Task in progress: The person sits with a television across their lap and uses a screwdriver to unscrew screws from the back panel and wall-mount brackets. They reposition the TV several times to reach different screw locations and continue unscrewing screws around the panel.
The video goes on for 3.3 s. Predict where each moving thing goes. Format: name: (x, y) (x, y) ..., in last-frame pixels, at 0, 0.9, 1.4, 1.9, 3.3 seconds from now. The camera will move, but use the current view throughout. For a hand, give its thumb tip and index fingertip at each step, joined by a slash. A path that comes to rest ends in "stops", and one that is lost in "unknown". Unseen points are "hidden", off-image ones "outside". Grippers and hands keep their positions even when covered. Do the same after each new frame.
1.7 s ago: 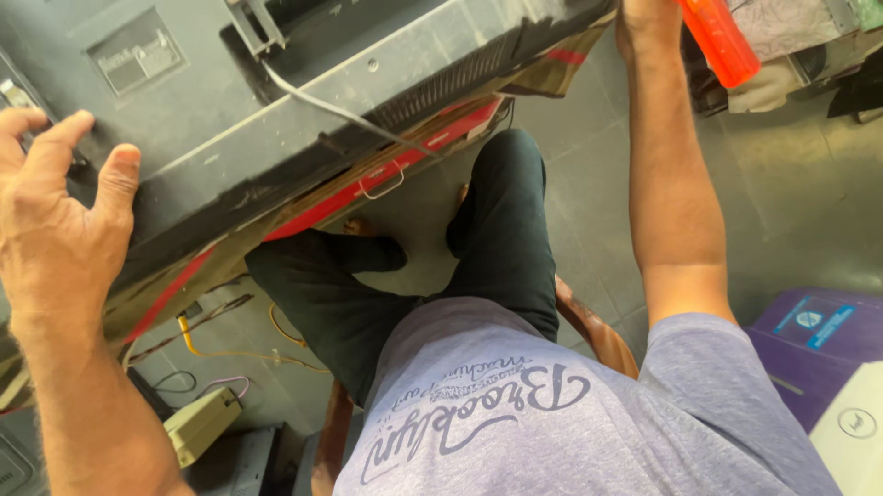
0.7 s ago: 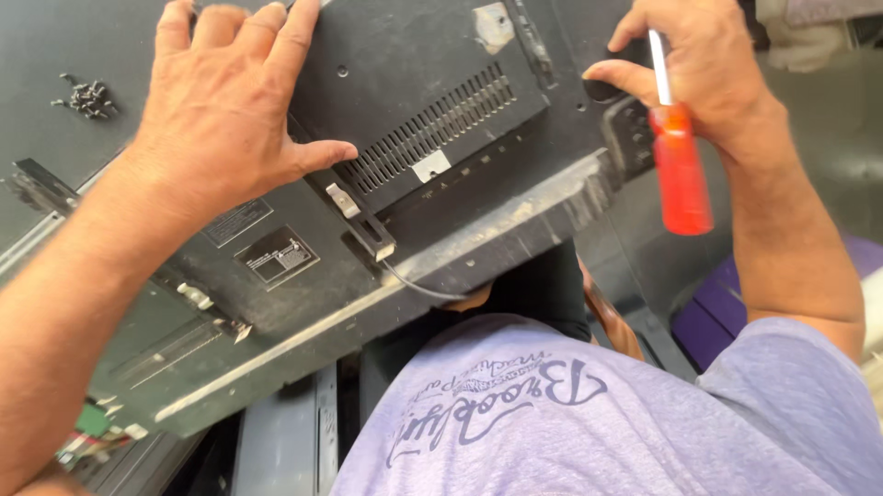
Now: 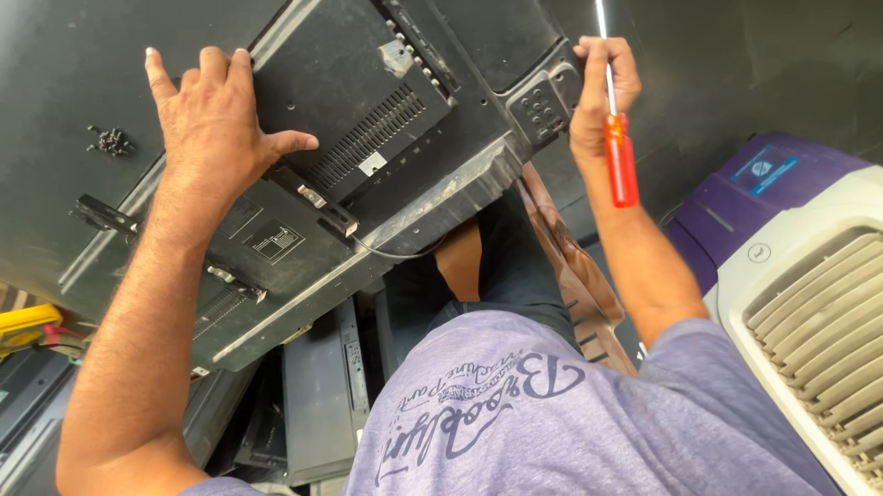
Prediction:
red-handled screwdriver: (615, 127) (580, 116) (572, 108) (628, 136) (590, 127)
large dark grey television with wall-mount brackets: (255, 138) (230, 135) (232, 139) (215, 133) (253, 112)
right hand: (597, 45)/(580, 50) (567, 43)/(554, 43) (566, 37)/(551, 40) (587, 77)/(569, 74) (522, 98)/(511, 90)

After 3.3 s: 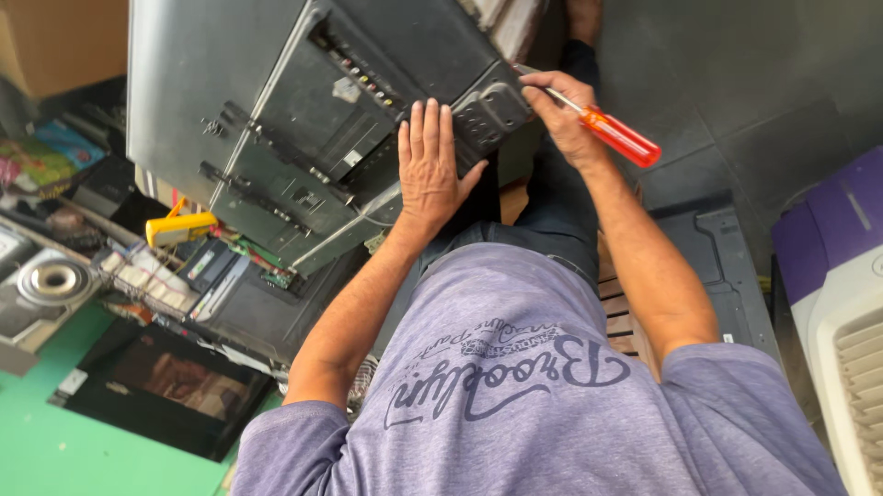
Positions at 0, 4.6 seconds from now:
red-handled screwdriver: (596, 120) outside
large dark grey television with wall-mount brackets: (297, 117) (440, 91)
left hand: (482, 165)/(444, 107) (556, 96)/(508, 92)
right hand: (526, 90)/(520, 81) outside

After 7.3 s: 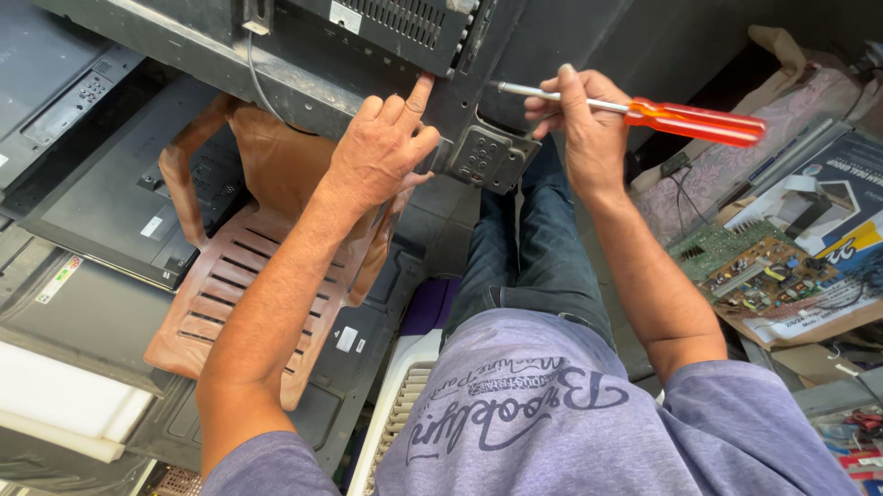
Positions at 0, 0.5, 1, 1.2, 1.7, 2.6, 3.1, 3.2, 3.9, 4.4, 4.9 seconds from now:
red-handled screwdriver: (648, 113) (612, 122) (634, 97) (660, 107) (632, 107) (627, 128) (685, 139) (639, 118) (567, 164) (524, 163) (494, 169)
left hand: (424, 176)/(415, 143) (425, 177)/(415, 144) (426, 173)/(418, 139) (431, 169)/(419, 136) (434, 169)/(423, 136) (436, 164)/(430, 128) (445, 154)/(440, 116) (450, 146)/(444, 110) (423, 114)/(432, 85) (472, 159)/(433, 86) (447, 106)/(439, 59)
right hand: (569, 70)/(548, 85) (538, 91)/(518, 107) (561, 76)/(546, 94) (576, 80)/(568, 88) (569, 84)/(553, 88) (560, 103)/(542, 107) (611, 94)/(593, 88) (578, 76)/(559, 68) (508, 95)/(502, 78) (472, 95)/(466, 85) (454, 98)/(452, 88)

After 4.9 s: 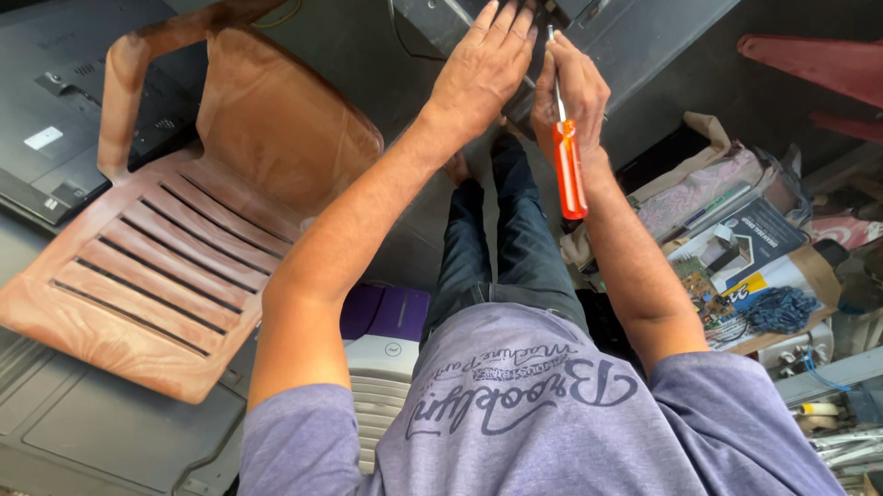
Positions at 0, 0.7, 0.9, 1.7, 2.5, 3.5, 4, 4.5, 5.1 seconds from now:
red-handled screwdriver: (564, 135) (598, 126) (615, 116) (615, 127) hidden hidden hidden hidden (500, 112)
large dark grey television with wall-mount brackets: (538, 28) (538, 28) (538, 28) (538, 28) (538, 28) (512, 46) (546, 45) (604, 9) outside
left hand: (511, 74)/(530, 23) (506, 66)/(536, 16) (505, 68)/(535, 16) (498, 111)/(533, 24) (490, 129)/(528, 34) (486, 109)/(472, 84) (505, 114)/(490, 83) (521, 106)/(501, 72) (440, 85)/(445, 63)
right hand: (549, 56)/(552, 46) (573, 49)/(568, 33) (582, 42)/(572, 28) (590, 58)/(573, 37) unknown

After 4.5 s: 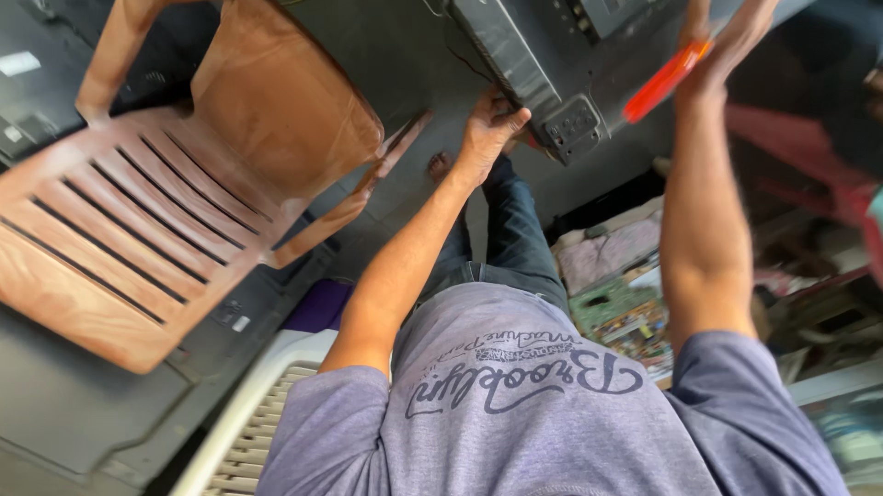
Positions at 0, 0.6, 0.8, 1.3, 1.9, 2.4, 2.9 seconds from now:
red-handled screwdriver: hidden (514, 111) (513, 109) outside outside outside outside
large dark grey television with wall-mount brackets: (600, 48) outside stops
left hand: (530, 110)/(514, 79) (465, 77)/(468, 60) outside outside outside outside outside

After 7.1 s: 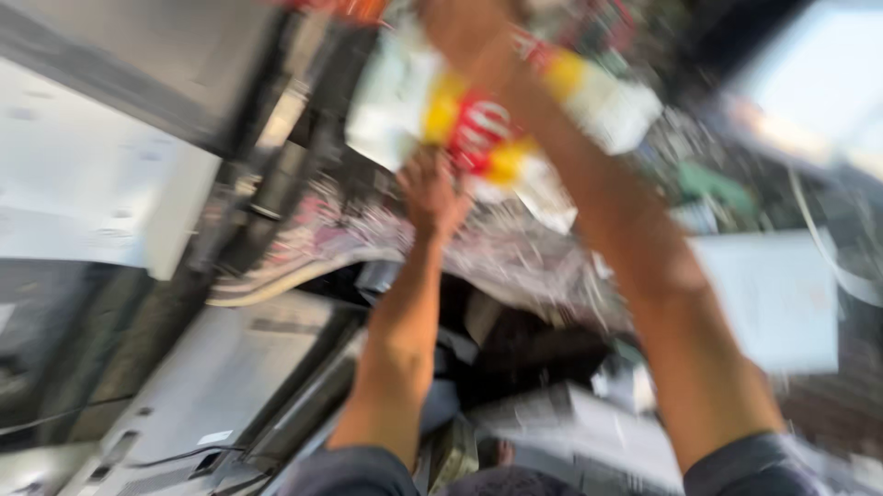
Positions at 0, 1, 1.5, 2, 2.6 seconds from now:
red-handled screwdriver: (352, 7) outside outside outside outside
left hand: (466, 164)/(437, 140) outside outside outside outside
right hand: (407, 40)/(432, 25) outside outside unknown

